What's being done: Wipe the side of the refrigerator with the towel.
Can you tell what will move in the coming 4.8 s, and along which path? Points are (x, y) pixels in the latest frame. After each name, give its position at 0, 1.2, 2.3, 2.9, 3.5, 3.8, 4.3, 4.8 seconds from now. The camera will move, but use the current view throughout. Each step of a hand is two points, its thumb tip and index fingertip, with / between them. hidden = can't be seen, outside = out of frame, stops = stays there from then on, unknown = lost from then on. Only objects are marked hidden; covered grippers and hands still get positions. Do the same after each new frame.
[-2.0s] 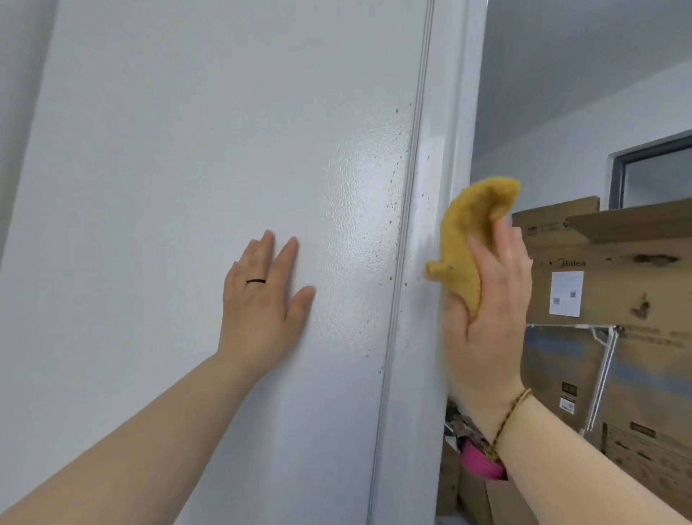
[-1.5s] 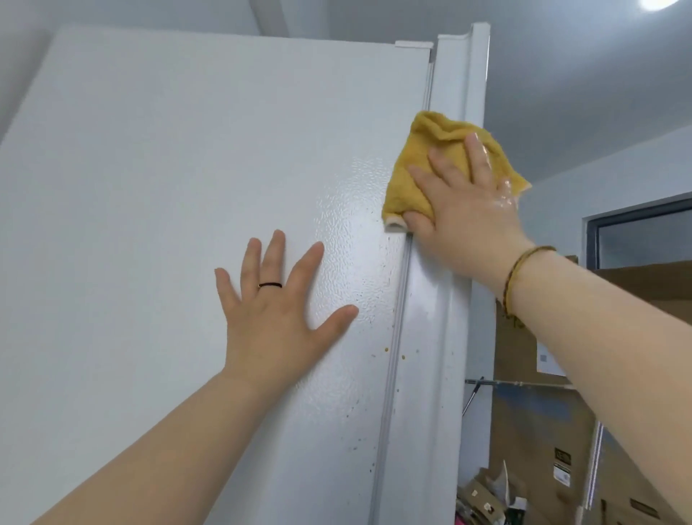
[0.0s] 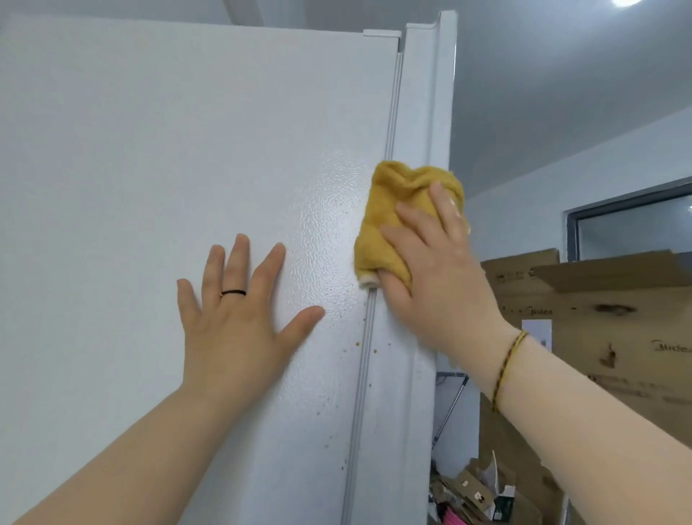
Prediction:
yellow towel: (407, 222) (408, 245) (392, 384) (385, 413) outside (408, 507) (401, 465) outside
left hand: (321, 307)/(275, 227) (287, 395)/(261, 326) (265, 442)/(253, 347) (263, 478)/(248, 411) (260, 484)/(246, 411) (262, 484)/(245, 410) (264, 483)/(246, 411) (261, 494)/(244, 412)
right hand: (374, 263)/(383, 236) (368, 282)/(371, 235) (357, 453)/(342, 383) (347, 476)/(343, 397) outside outside/(357, 490) (337, 524)/(356, 459) outside/(346, 511)

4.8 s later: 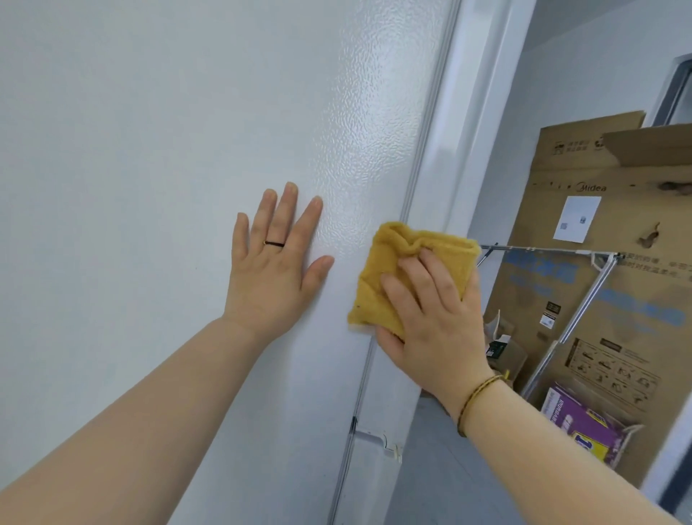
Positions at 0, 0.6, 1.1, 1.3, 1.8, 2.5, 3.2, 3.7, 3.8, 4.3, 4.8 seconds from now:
yellow towel: (415, 279) (423, 301) (411, 347) (410, 278) (408, 302) (390, 401) (390, 422) (375, 480) (364, 506) (360, 521) outside
left hand: (325, 249)/(308, 194) (315, 295)/(292, 247) (312, 303)/(286, 244) (295, 299)/(287, 242) (289, 304)/(281, 243) (306, 422)/(302, 381) (295, 505)/(288, 460) outside/(277, 507) stops
right hand: (375, 301)/(390, 267) (384, 323)/(404, 294) (376, 376)/(384, 330) (356, 308)/(364, 249) (362, 335)/(363, 279) (362, 431)/(363, 386) (354, 452)/(365, 423) (341, 506)/(362, 455) outside/(354, 500) outside/(353, 504) outside/(347, 514)

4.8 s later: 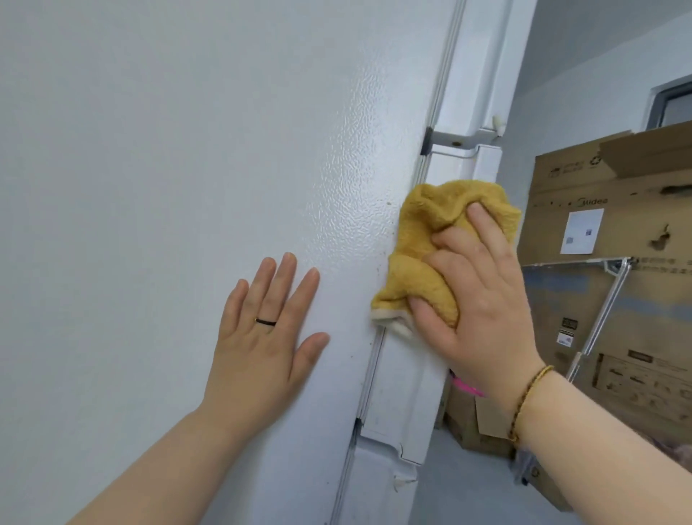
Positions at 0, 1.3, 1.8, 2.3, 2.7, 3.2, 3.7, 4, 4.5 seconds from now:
yellow towel: (446, 251) (442, 298) (413, 338) (396, 368) (419, 310) (429, 293) (409, 421) (394, 487) outside
left hand: (322, 319)/(312, 266) (320, 321)/(306, 270) (272, 308)/(255, 266) (272, 313)/(254, 268) (272, 311)/(254, 268) (270, 317)/(254, 267) (270, 443)/(263, 383) (269, 447)/(259, 387) (270, 442)/(255, 382)
right hand: (407, 275)/(422, 255) (387, 333)/(408, 298) (375, 385)/(360, 319) (365, 419)/(337, 358) (358, 357)/(366, 300) (372, 327)/(382, 294) (355, 463)/(362, 431) outside/(350, 503) outside

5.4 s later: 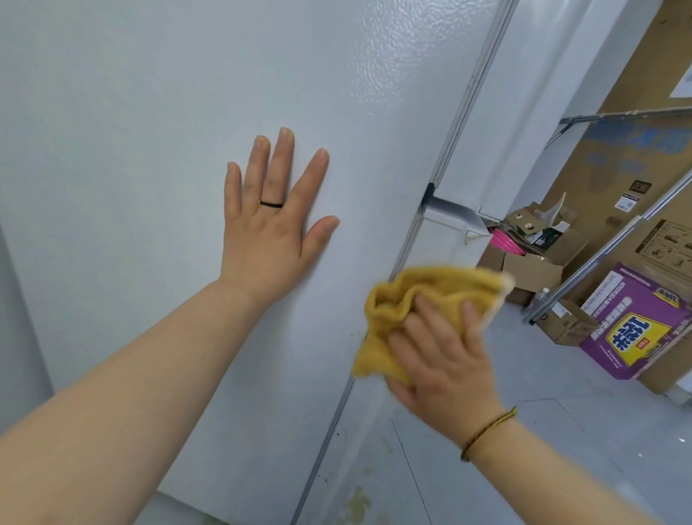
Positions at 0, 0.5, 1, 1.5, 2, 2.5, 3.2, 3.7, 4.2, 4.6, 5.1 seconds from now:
yellow towel: (427, 318) (447, 281) (430, 270) (410, 220) (452, 266) (414, 349) (388, 398) (347, 479) (349, 479) (371, 431) (366, 439)
left hand: (335, 204)/(314, 146) (334, 206)/(313, 147) (326, 204)/(312, 152) (293, 210)/(283, 159) (294, 225)/(283, 169) (309, 282)/(275, 218) (291, 358)/(271, 307) (281, 420)/(267, 380) (272, 434)/(266, 383) stops
right hand: (386, 349)/(396, 326) (394, 310)/(410, 288) (361, 301)/(374, 242) (353, 249)/(364, 175) (399, 295)/(405, 241) (380, 376)/(382, 347) (357, 418)/(358, 387) (351, 483)/(327, 468) (335, 496)/(332, 476) (335, 456)/(346, 426) (329, 466)/(340, 432)

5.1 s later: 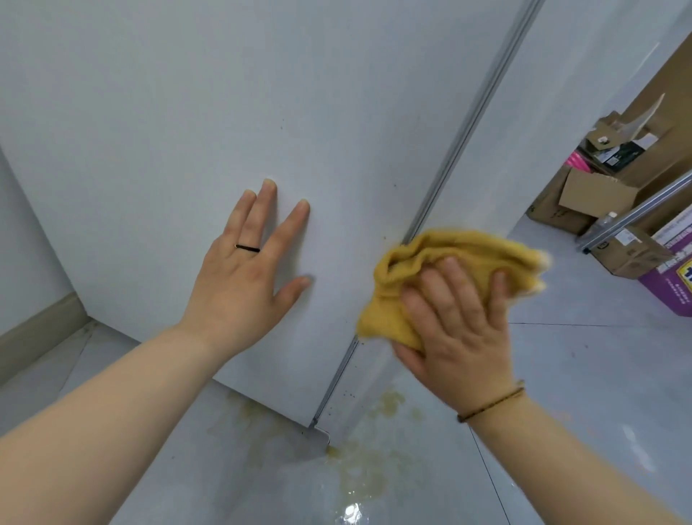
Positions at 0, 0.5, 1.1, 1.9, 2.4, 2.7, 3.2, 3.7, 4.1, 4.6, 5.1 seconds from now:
yellow towel: (446, 284) (408, 335) (378, 376) (337, 430) (369, 377) (409, 309) (382, 253) (384, 267) (431, 190) (474, 32) (393, 257)
left hand: (309, 272)/(297, 202) (301, 297)/(287, 234) (282, 328)/(279, 261) (289, 342)/(286, 272) (295, 329)/(283, 280) (296, 290)/(275, 233) (280, 198)/(271, 138) (271, 192)/(265, 140) (275, 208)/(262, 151) (278, 250)/(260, 199) (257, 296)/(255, 250)
right hand: (389, 316)/(406, 276) (377, 351)/(381, 321) (366, 388)/(355, 364) (317, 461)/(301, 431) (368, 396)/(340, 366) (389, 328)/(373, 291) (366, 278)/(339, 235) (376, 291)/(345, 251) (396, 224)/(379, 163) (413, 72)/outside (366, 285)/(348, 263)

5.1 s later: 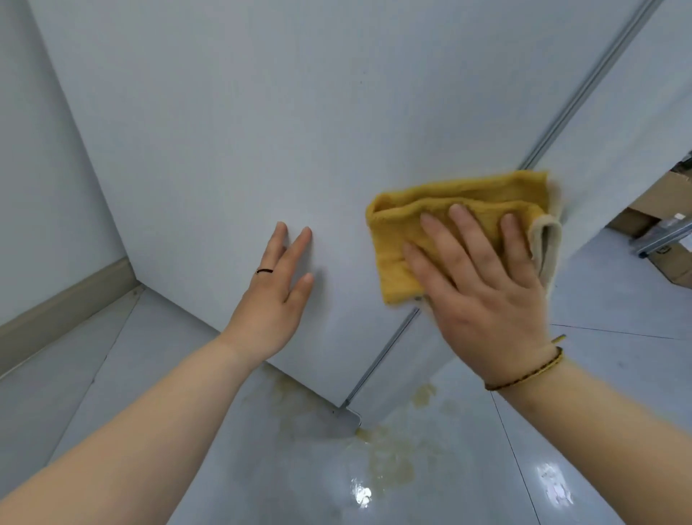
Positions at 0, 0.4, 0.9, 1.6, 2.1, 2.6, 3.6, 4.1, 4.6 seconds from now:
yellow towel: (463, 236) (389, 385) (374, 403) hidden hidden hidden outside outside outside
left hand: (310, 269)/(311, 221) (315, 276)/(312, 230) (322, 352)/(368, 319) unknown
right hand: (429, 265)/(410, 239) (388, 395)/(377, 378) (372, 389)/(363, 368) unknown

